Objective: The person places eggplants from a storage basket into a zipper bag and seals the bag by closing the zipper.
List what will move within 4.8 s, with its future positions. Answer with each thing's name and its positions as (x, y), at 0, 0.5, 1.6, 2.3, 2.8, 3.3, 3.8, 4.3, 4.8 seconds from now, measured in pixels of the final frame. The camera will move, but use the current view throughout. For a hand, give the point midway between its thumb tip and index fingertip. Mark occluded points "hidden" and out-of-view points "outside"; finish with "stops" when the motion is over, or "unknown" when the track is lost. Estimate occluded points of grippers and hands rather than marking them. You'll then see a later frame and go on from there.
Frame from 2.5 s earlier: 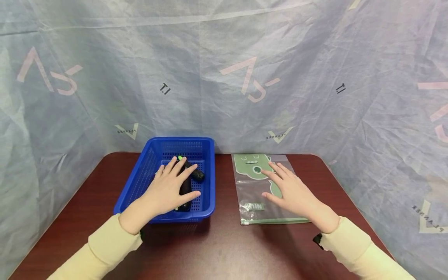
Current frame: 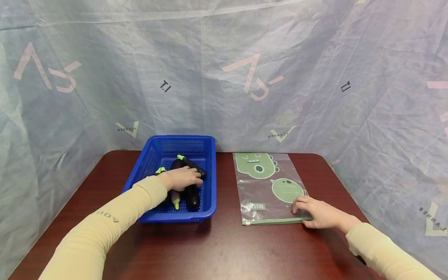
clear zipper bag with green cartoon print: (270, 187) (270, 187) (269, 186) (268, 182) (268, 179) stops
glossy dark purple eggplant: (190, 190) (190, 189) (182, 179) (179, 172) (179, 168) (175, 164) (176, 164) (184, 163) (198, 165)
left hand: (192, 187) (192, 186) (183, 179) (178, 173) (176, 170) (175, 165) (176, 165) (185, 162) (195, 163)
right hand: (299, 218) (302, 216) (304, 207) (305, 199) (306, 195) (307, 188) (306, 184) (304, 183) (304, 181)

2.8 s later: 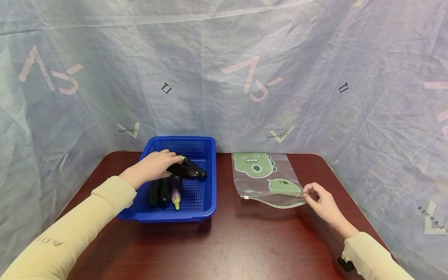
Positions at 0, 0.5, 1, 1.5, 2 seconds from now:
glossy dark purple eggplant: (179, 168) (176, 164) (177, 164) (185, 163) (198, 164)
left hand: (176, 170) (175, 166) (177, 165) (185, 163) (196, 164)
right hand: (305, 195) (306, 188) (304, 185) (303, 183) (302, 182)

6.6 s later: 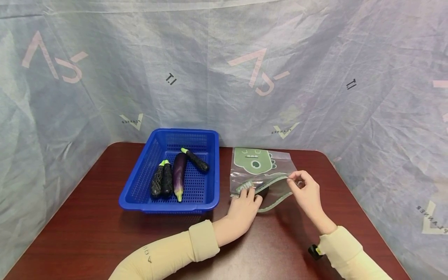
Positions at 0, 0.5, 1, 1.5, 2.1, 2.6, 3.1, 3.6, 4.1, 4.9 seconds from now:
glossy dark purple eggplant: (253, 201) (253, 202) (254, 202) (258, 198) (263, 193) (265, 190) (265, 191) (266, 190) (269, 187) (270, 183)
left hand: (255, 202) (248, 212) (250, 213) (255, 211) (263, 208) (265, 206) (263, 208) (266, 209) (274, 205) (278, 203)

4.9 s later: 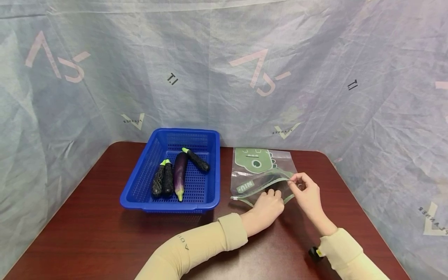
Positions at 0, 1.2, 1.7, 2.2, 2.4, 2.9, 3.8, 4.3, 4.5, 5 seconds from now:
left hand: (278, 203) (275, 207) (268, 210) (253, 196) (247, 187) (230, 169) (207, 155) (205, 156) (204, 157) (202, 160)

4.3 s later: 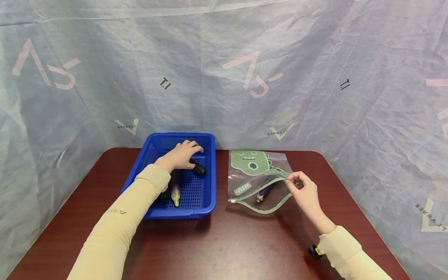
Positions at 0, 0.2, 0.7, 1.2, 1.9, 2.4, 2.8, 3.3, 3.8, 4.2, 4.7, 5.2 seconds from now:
black eggplant with bright green stem: (193, 165) (193, 165) (193, 165) (193, 164) (193, 164) (191, 161) (189, 157) (184, 153) (179, 150) (177, 148) (176, 149) (175, 152)
left hand: (200, 160) (199, 160) (198, 164) (199, 166) (198, 167) (196, 165) (195, 164) (191, 159) (187, 155) stops

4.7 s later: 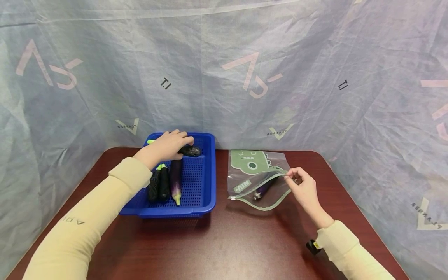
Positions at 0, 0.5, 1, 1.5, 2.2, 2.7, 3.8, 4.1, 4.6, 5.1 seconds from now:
black eggplant with bright green stem: (176, 148) (176, 151) (176, 155) (177, 159) (191, 165) (205, 173) (231, 190) (235, 194) (242, 200) (251, 202)
left hand: (188, 153) (189, 154) (190, 157) (191, 158) (204, 163) (216, 170) (240, 186) (243, 190) (249, 198) (259, 201)

